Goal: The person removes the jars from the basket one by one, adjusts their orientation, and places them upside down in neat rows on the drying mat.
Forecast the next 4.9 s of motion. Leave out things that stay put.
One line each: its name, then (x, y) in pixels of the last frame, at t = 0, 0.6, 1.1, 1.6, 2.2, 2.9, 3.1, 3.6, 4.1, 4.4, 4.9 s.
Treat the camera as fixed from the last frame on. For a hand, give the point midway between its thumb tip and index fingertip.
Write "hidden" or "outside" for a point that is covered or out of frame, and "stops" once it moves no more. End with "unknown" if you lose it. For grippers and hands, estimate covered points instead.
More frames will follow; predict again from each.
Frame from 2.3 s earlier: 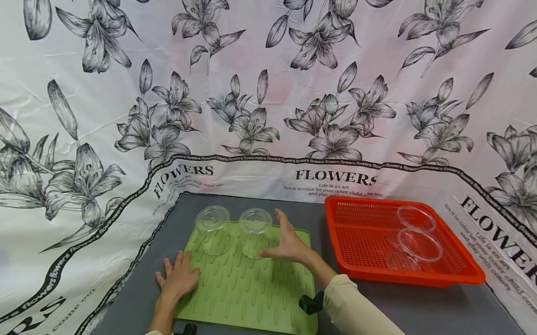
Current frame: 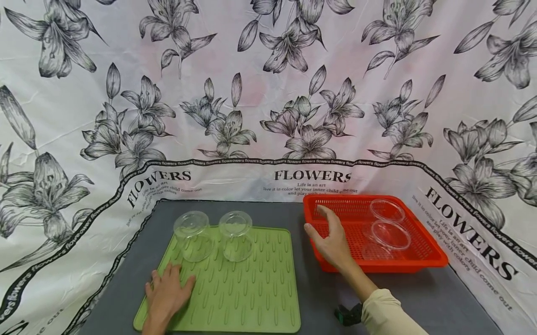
right hand: (314, 214) (333, 212) (345, 215) (357, 216) (381, 219) (394, 230) (395, 233) (394, 235) (395, 235) (395, 232) (393, 226)

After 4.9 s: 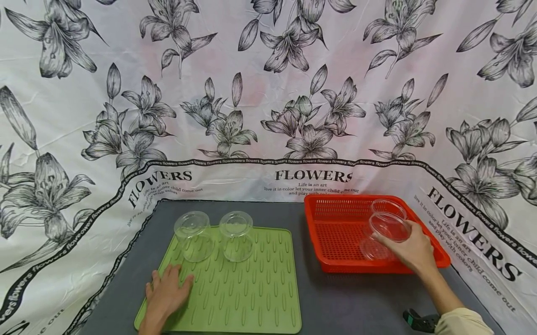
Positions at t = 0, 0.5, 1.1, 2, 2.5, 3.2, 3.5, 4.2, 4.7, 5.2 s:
clear plastic jar: (384, 236) (382, 234) (381, 233) (368, 228) (360, 227) (344, 228) (339, 230) (318, 245) (307, 253) (303, 254)
left hand: (192, 267) (194, 263) (210, 259) (232, 247) (250, 242) (264, 243) (274, 243) (293, 248) (299, 251) (299, 251)
right hand: (394, 226) (391, 223) (390, 219) (375, 217) (367, 216) (351, 216) (346, 218) (323, 233) (312, 241) (306, 243)

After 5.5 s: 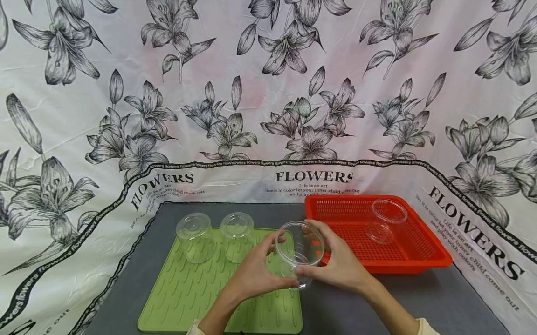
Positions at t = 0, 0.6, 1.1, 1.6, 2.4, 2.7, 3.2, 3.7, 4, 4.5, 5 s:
clear plastic jar: (299, 253) (295, 253) (289, 248) (291, 247) (296, 252) (298, 254) (297, 254) (299, 256) (296, 258) (295, 266) (292, 266)
left hand: (298, 253) (294, 254) (290, 249) (291, 248) (294, 253) (296, 255) (295, 255) (284, 247) (288, 250) (298, 262) (296, 262)
right hand: (303, 244) (301, 242) (309, 244) (308, 255) (307, 265) (308, 263) (309, 264) (314, 264) (310, 266) stops

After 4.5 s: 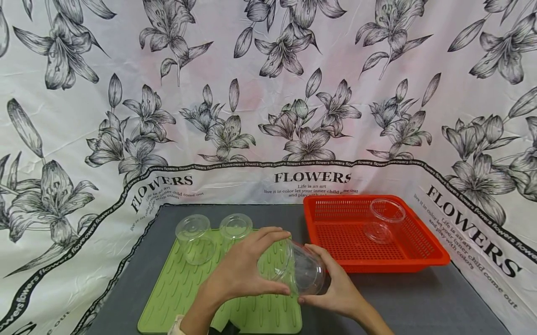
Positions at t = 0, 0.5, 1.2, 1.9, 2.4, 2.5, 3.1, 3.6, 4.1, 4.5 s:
clear plastic jar: (293, 266) (290, 265) (289, 257) (289, 258) (287, 256) (287, 257) (288, 255) (292, 249) (295, 243) (296, 238)
left hand: (296, 262) (293, 262) (281, 253) (274, 252) (271, 252) (271, 252) (271, 252) (253, 247) (199, 245) (170, 242)
right hand: (305, 269) (306, 268) (313, 261) (313, 253) (310, 252) (310, 251) (308, 247) (310, 241) (312, 236) (311, 232)

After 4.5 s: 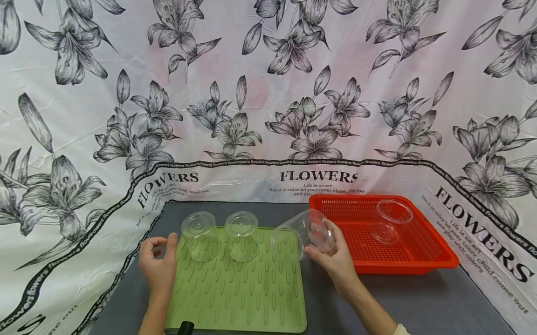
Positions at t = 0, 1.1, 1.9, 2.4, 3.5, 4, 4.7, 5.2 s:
clear plastic jar: (302, 237) (291, 235) (283, 238) stops
left hand: (177, 239) (185, 255) (188, 260) (188, 261) stops
right hand: (318, 232) (296, 224) (290, 228) (288, 229) (290, 228) (293, 224) (301, 219) (320, 214)

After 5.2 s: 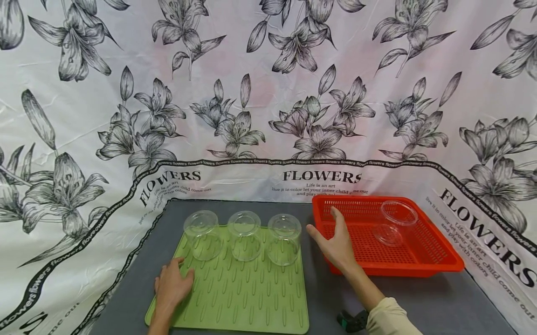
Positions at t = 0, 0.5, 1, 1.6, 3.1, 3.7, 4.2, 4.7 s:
right hand: (324, 215) (344, 212) (364, 214) (387, 215) (406, 211) (406, 212) (405, 212) (399, 214)

